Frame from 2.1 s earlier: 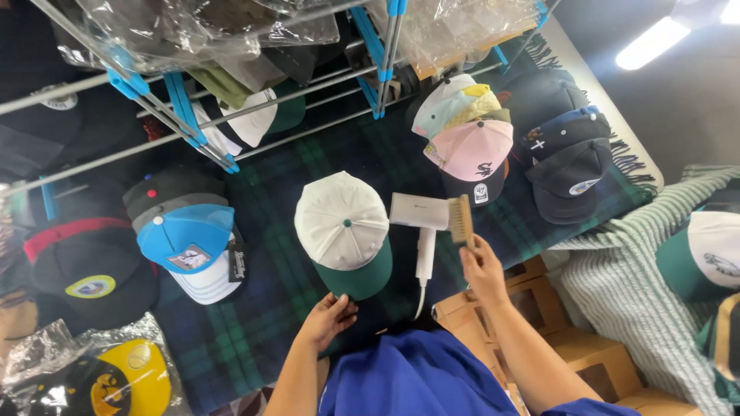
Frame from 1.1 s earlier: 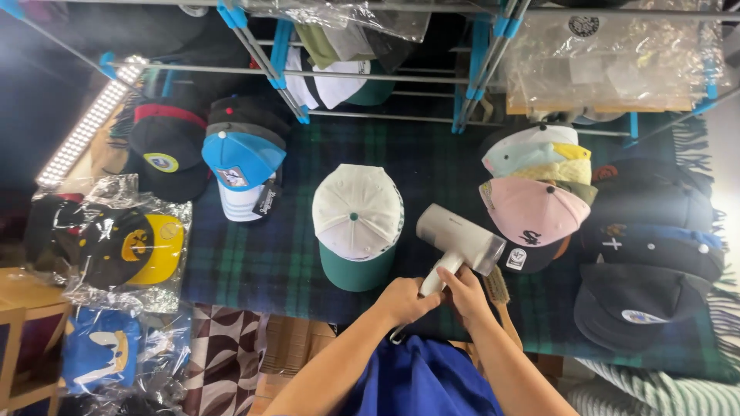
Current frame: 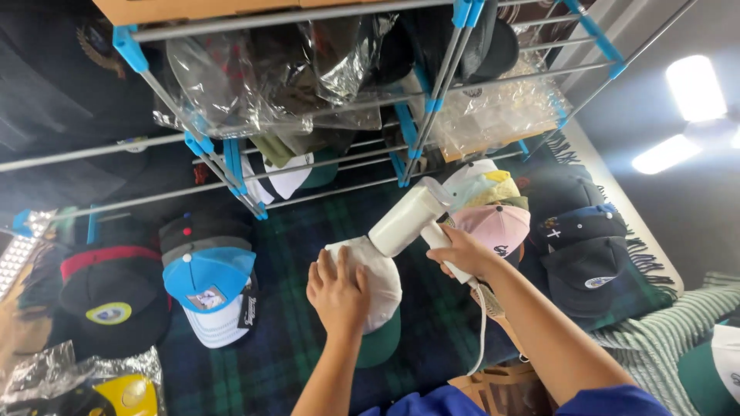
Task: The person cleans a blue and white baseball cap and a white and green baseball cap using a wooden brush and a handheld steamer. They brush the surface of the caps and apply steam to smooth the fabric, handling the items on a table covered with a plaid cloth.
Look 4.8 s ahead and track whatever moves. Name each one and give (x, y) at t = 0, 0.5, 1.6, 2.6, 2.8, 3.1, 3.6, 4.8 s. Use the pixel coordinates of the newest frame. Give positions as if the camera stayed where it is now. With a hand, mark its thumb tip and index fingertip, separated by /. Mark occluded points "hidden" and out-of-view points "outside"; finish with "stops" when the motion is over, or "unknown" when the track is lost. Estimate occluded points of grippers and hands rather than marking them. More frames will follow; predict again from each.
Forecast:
white handheld steamer: (416, 224) (383, 223) (291, 278) (281, 247) (270, 258) (257, 284) (267, 311) (331, 382)
left hand: (358, 267)/(342, 248) (370, 274)/(339, 249) (309, 287)/(285, 286) (284, 269)/(274, 253) (274, 275)/(267, 270) (268, 299)/(268, 300) (282, 326)/(278, 322) (351, 377)/(344, 388)
right hand: (433, 256)/(429, 235) (410, 250)/(401, 226) (353, 269)/(345, 266) (356, 260)/(344, 247) (357, 262)/(342, 247) (356, 262)/(342, 247) (354, 263)/(342, 249) (345, 292)/(333, 291)

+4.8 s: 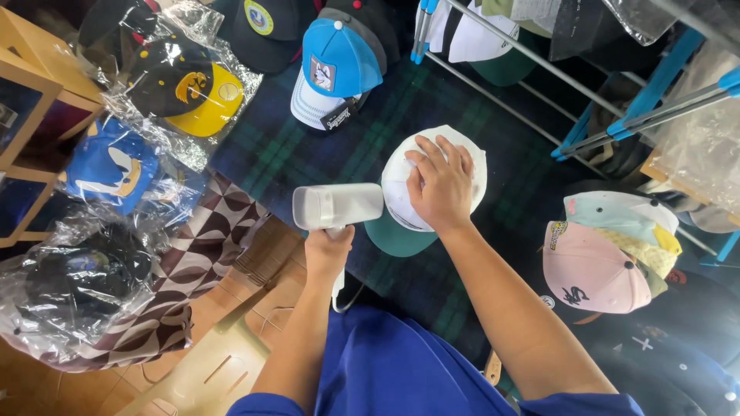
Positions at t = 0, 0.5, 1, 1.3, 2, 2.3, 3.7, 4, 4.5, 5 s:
white handheld steamer: (338, 210) (392, 270) (423, 277) (338, 251) (345, 119) (397, 102) (486, 286) (471, 287) (538, 226) (514, 231)
left hand: (352, 227)/(340, 229) (396, 296)/(377, 241) (404, 302)/(412, 249) (350, 272)/(325, 237) (353, 140)/(342, 138) (385, 138)/(395, 117) (423, 168)/(421, 120) (457, 164)/(466, 140) (459, 156)/(465, 127) (438, 144)/(442, 115)
right hand: (415, 164)/(408, 154) (414, 164)/(407, 153) (414, 164)/(406, 153) (415, 161)/(409, 153) (430, 158)/(424, 153) (384, 139)/(440, 118) (462, 293)/(455, 311) (450, 296)/(447, 314) (513, 237)/(509, 238) (487, 240)/(477, 258)

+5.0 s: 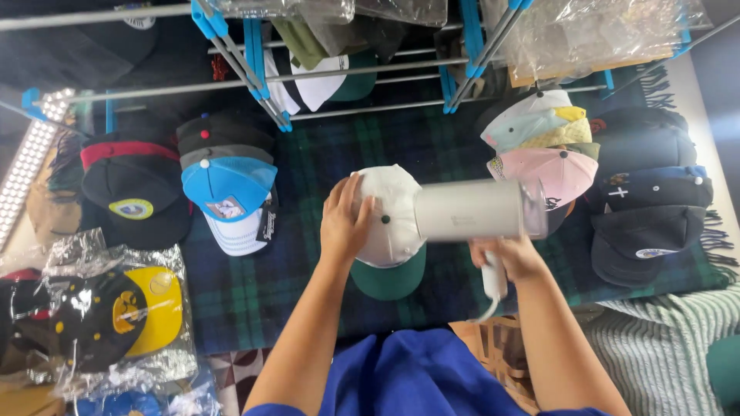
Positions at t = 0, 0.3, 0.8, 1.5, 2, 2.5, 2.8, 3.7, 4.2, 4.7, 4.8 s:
white handheld steamer: (482, 217) (470, 302) (417, 324) (472, 245) (470, 209) (465, 221) stops
wooden brush: (530, 273) (530, 273) (530, 273) (530, 273) (530, 273) (528, 262) (534, 267) (441, 250) (418, 165) (435, 277) (441, 262)
left hand: (372, 201)/(355, 176) (339, 240)/(331, 222) (343, 255)/(357, 257) (349, 257)/(356, 260) (348, 261)/(354, 263) (345, 263)/(352, 266) (324, 245)/(330, 246) (382, 205)/(378, 185) stops
right hand: (471, 242)/(476, 260) (456, 316)/(459, 327) (407, 346)/(416, 338) (462, 249)/(459, 255) (470, 220)/(470, 228) (525, 283)/(540, 271) (541, 287)/(543, 278) (456, 274)/(456, 256) (421, 181)/(421, 170) (449, 299)/(451, 278) (455, 287)/(459, 267)

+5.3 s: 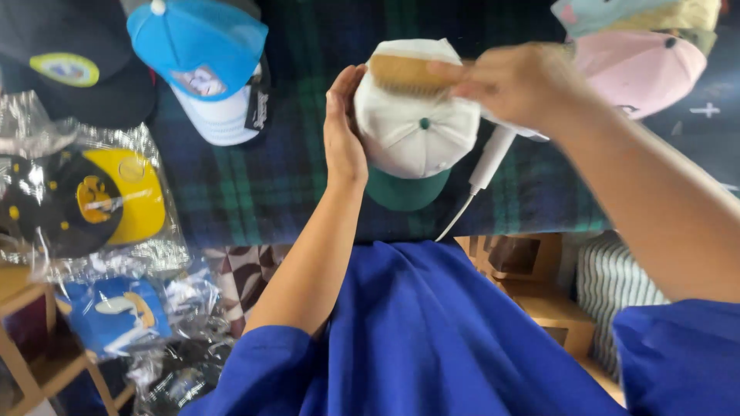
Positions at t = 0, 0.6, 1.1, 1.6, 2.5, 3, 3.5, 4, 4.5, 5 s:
wooden brush: (425, 74) (325, 176) (346, 33) (444, 216) (448, 215) (482, 130) (534, 199) (549, 185) stops
left hand: (330, 97)/(357, 70) (316, 153)/(347, 141) (361, 181)/(369, 172) (376, 176)/(380, 172) (347, 153)/(367, 175) (365, 161)/(376, 169) (336, 135)/(348, 135) (433, 92)/(415, 54) (396, 49)/(384, 50) (394, 49)/(406, 33)
right hand: (458, 86)/(440, 57) (375, 147)/(375, 147) (401, 31)/(395, 22) (450, 239)/(462, 216) (457, 244)/(461, 233) (475, 156)/(482, 135) (543, 196)/(557, 176) (453, 99)/(451, 55) (460, 64)/(457, 30) (452, 59)/(444, 33)

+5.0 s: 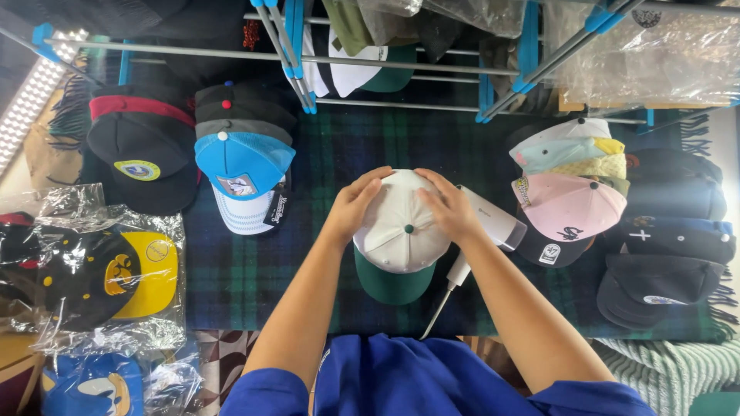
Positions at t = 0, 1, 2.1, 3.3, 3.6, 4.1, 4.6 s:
white handheld steamer: (490, 224) (490, 224) (490, 224) (476, 245) (499, 222) (508, 241) (461, 183)
left hand: (380, 183)/(390, 172) (357, 248)/(348, 215) (360, 262)/(370, 268) (426, 246)/(397, 217) (427, 245)/(402, 218) (428, 243)/(403, 214) (438, 255)/(395, 213)
right hand: (423, 191)/(418, 173) (456, 234)/(458, 218) (444, 262)/(435, 267) (498, 300)/(497, 263) (508, 279)/(508, 252) (513, 282)/(507, 271) (486, 237)/(489, 200)

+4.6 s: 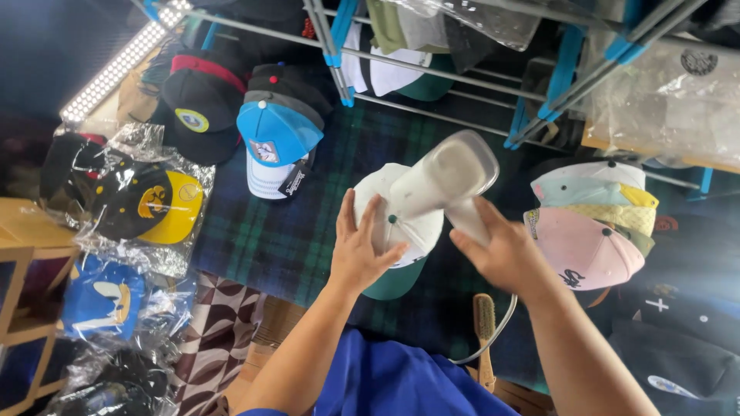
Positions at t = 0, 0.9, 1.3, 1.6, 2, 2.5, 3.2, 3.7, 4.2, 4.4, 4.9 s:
white handheld steamer: (445, 183) (409, 156) (334, 118) (301, 136) (291, 133) (269, 155) (359, 180) (323, 274) (351, 318) (333, 297) (393, 331)
left hand: (407, 247)/(375, 196) (397, 244)/(371, 196) (349, 269)/(347, 220) (332, 263)/(338, 220) (328, 258)/(339, 228) (311, 239)/(332, 242) (317, 228)/(340, 234) (328, 214)/(353, 233) (330, 218)/(352, 239) (340, 233)/(359, 255) (340, 234)/(358, 249)
right hand: (449, 235)/(467, 205) (444, 215)/(441, 169) (362, 150)/(367, 117) (320, 147)/(324, 130) (313, 150)/(330, 124) (297, 180)/(300, 156) (374, 258)/(400, 219) (338, 324)/(346, 301) (360, 367)/(373, 345) (349, 347)/(361, 327) (406, 379)/(410, 358)

